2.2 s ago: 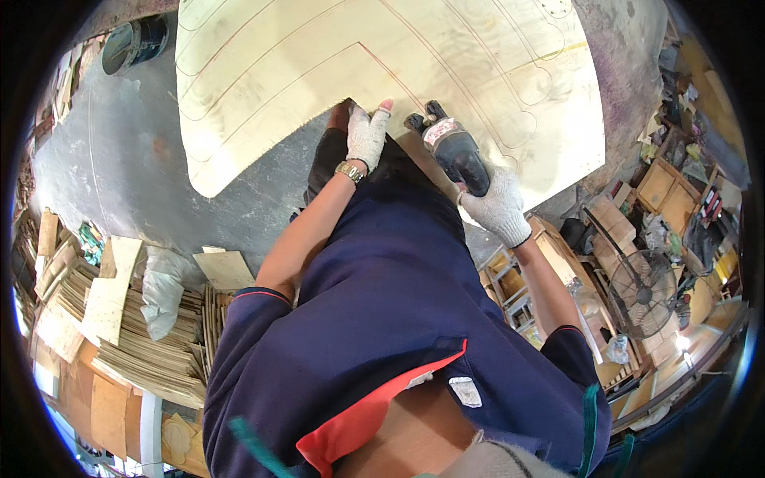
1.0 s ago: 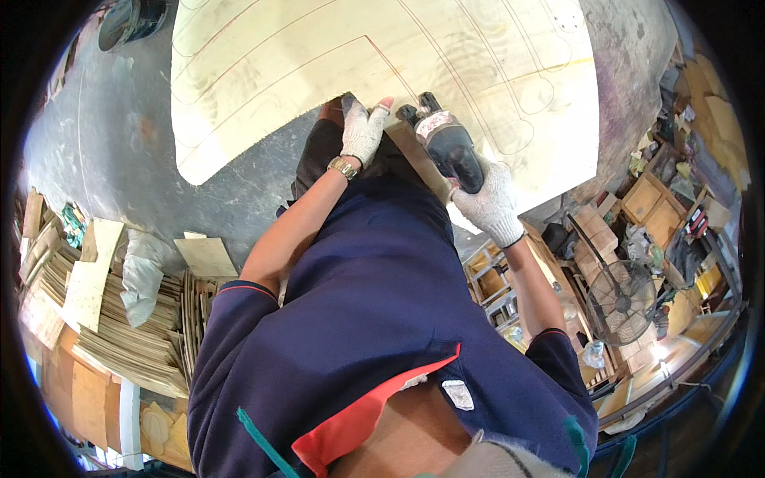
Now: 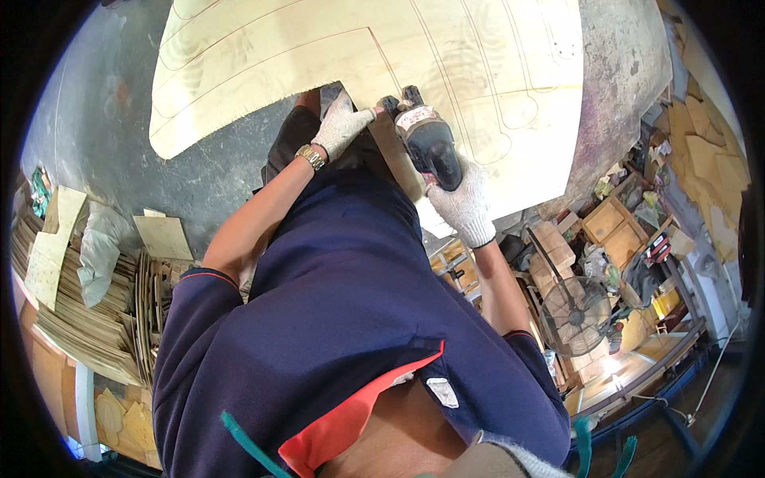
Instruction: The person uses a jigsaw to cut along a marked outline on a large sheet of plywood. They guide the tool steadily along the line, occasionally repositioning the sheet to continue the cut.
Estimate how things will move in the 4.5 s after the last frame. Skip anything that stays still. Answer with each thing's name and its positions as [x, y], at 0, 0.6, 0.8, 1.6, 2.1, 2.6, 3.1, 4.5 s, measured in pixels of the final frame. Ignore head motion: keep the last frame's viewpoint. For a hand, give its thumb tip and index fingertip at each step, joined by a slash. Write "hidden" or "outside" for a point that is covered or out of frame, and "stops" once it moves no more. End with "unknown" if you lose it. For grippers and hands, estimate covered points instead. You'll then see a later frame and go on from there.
left hand: [381, 106]/[366, 93] [377, 111]/[367, 96] [380, 114]/[367, 95] [378, 116]/[368, 101] [377, 120]/[361, 105] [378, 123]/[363, 108] [377, 123]/[365, 112] [381, 126]/[364, 116]

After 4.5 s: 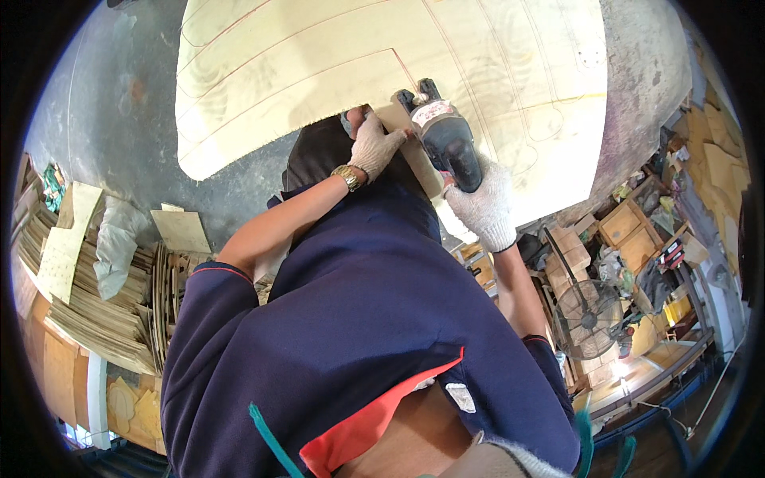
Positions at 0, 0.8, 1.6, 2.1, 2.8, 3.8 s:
black and teal electric jigsaw: [446, 135] [442, 131] [441, 124] [438, 122] [436, 119] [434, 113]
left hand: [404, 131]/[387, 120] [407, 133]/[393, 119] [407, 136]/[395, 123] [407, 137]/[396, 126] [406, 140]/[397, 128] [407, 145]/[403, 135]
right hand: [448, 183]/[454, 169] [446, 178]/[452, 162] [444, 176]/[451, 158] [445, 172]/[449, 153] [441, 172]/[446, 149] [439, 164]/[444, 142]

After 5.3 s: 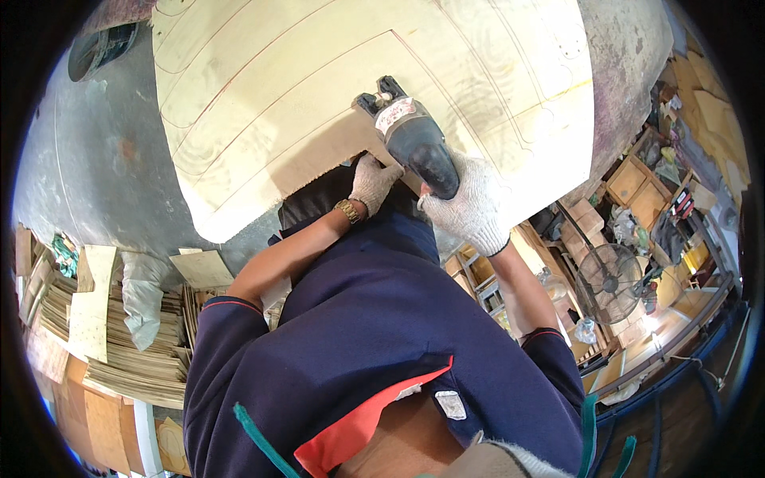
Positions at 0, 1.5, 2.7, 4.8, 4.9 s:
black and teal electric jigsaw: [414, 136] [410, 132] [364, 98] [436, 254] [436, 253]
left hand: [399, 168]/[396, 166] [402, 168]/[399, 165] [340, 129]/[347, 112] [373, 126]/[353, 124] [381, 126]/[362, 121]
right hand: [427, 187]/[430, 166] [424, 184]/[426, 163] [340, 115]/[352, 98] [418, 280]/[426, 269] [417, 279]/[426, 269]

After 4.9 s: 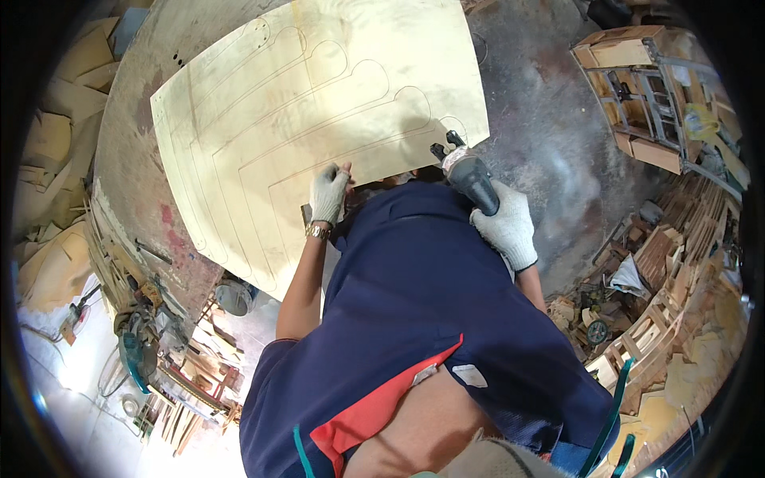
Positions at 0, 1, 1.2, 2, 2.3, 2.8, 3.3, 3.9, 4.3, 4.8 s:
black and teal electric jigsaw: [467, 173] [454, 160] [461, 167] [492, 136] [494, 134] [483, 114] [479, 112] [485, 113] [478, 110] [481, 107]
left hand: [350, 166]/[347, 175] [402, 163]/[365, 110] [399, 165]/[364, 113] [318, 80]/[285, 72] [315, 79]/[283, 72] [316, 76]/[283, 69] [318, 77]/[283, 68] [318, 78]/[283, 69] [321, 75]/[287, 66] [319, 73]/[289, 65]
right hand: [478, 210]/[484, 192] [455, 198]/[463, 187] [457, 202]/[463, 193] [521, 165]/[514, 143] [525, 157]/[514, 135] [514, 131]/[502, 114] [513, 126]/[499, 110] [520, 126]/[502, 107] [516, 125]/[498, 105] [517, 119]/[505, 107]

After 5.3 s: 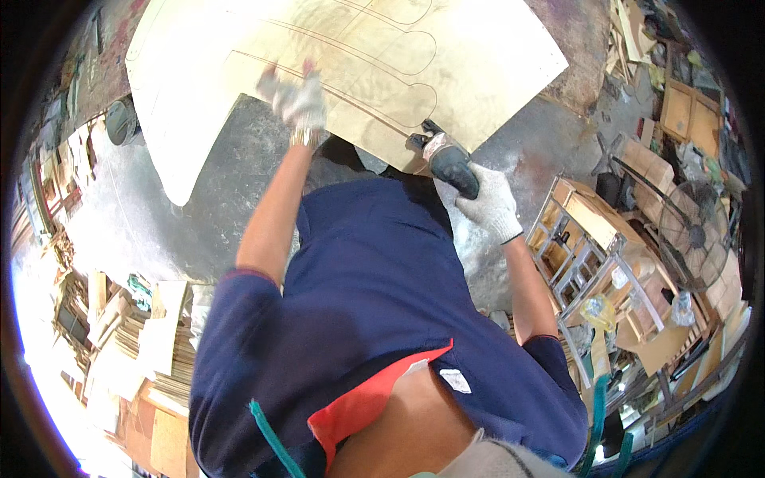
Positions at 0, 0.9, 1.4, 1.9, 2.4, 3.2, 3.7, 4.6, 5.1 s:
black and teal electric jigsaw: [447, 160] [461, 153] [457, 149] [456, 147] [455, 142] [453, 136] [447, 134] [444, 133] [439, 136]
left hand: [324, 60]/[281, 61] [363, 105]/[352, 110] [364, 104]/[352, 109] [364, 102]/[354, 110] [363, 101]/[355, 108] [365, 100]/[359, 111] stops
right hand: [457, 195]/[461, 173] [475, 183]/[475, 162] [474, 180]/[474, 159] [475, 177]/[475, 155] [476, 173]/[474, 148] [477, 170]/[476, 139] [472, 166]/[469, 131] [469, 165]/[465, 137] [457, 169]/[459, 145]

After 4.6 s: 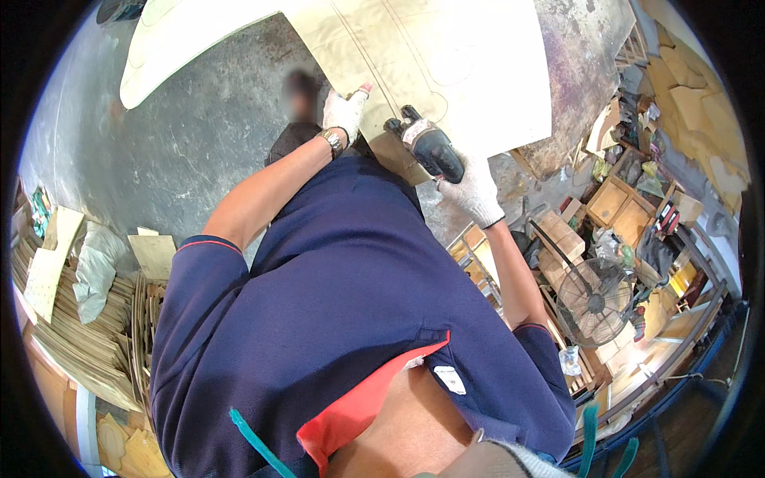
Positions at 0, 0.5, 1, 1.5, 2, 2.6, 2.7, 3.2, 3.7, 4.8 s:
black and teal electric jigsaw: [429, 145] [424, 145] [424, 146] [423, 144] [420, 141] [418, 137] [418, 137] [418, 134] [417, 129] [415, 119]
left hand: [368, 85]/[349, 92] [362, 88]/[347, 94] [368, 112]/[354, 92] [369, 113]/[353, 95] stops
right hand: [441, 181]/[445, 155] [430, 180]/[437, 160] [430, 178]/[437, 160] [427, 177]/[435, 157] [425, 176]/[432, 155] [423, 171]/[430, 151] [422, 171]/[430, 151] [420, 169]/[430, 149] [421, 166]/[431, 145] [418, 155]/[430, 133]

